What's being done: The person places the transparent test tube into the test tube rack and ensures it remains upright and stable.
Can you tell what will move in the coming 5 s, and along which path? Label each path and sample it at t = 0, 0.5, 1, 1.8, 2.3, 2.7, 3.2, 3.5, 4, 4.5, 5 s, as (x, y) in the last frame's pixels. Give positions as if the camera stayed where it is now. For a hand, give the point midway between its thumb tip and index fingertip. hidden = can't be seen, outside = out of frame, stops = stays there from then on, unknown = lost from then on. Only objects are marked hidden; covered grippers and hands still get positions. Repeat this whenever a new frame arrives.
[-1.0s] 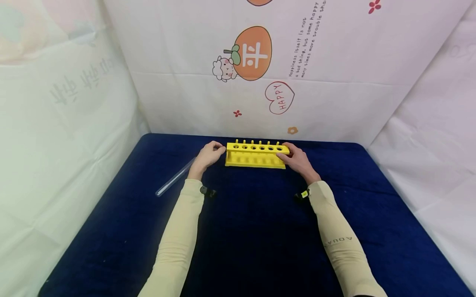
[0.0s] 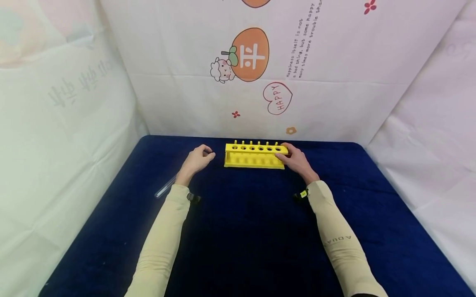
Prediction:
left hand: (218, 153) (214, 154) (207, 154) (194, 157) (189, 164) (185, 166) (186, 170) (187, 172) (188, 174) (190, 173) (191, 169)

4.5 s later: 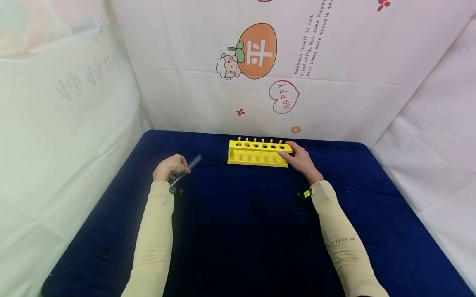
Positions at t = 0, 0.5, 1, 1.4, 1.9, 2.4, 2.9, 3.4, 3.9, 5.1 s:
transparent test tube: (181, 174) (187, 176) (186, 169) (186, 170) (186, 166) (184, 165) (184, 163) (186, 158) (187, 156) (200, 152)
left hand: (193, 171) (194, 168) (194, 164) (194, 161) (194, 158) (194, 155) (193, 153) (194, 150) (195, 146) (209, 144)

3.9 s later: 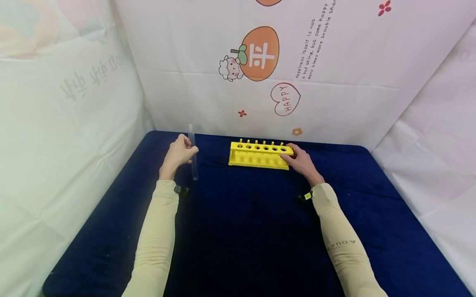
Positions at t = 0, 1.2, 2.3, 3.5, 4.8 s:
transparent test tube: (193, 153) (207, 149) (212, 144) (219, 134) (227, 123)
left hand: (197, 147) (211, 145) (217, 141) (223, 129) (232, 119)

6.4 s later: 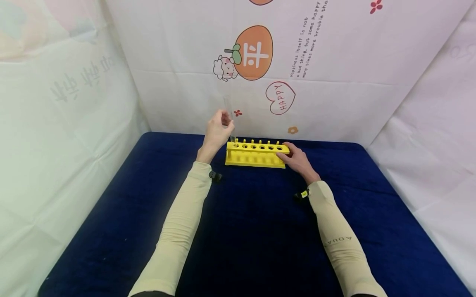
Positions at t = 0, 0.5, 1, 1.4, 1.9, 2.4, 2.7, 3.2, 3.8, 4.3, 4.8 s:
transparent test tube: (231, 122) (233, 124) (234, 125) (236, 127) (236, 129) (237, 132) (237, 134) (238, 135) stops
left hand: (236, 119) (239, 120) (240, 121) (242, 122) (242, 123) (243, 126) (244, 127) (243, 130) (244, 131) stops

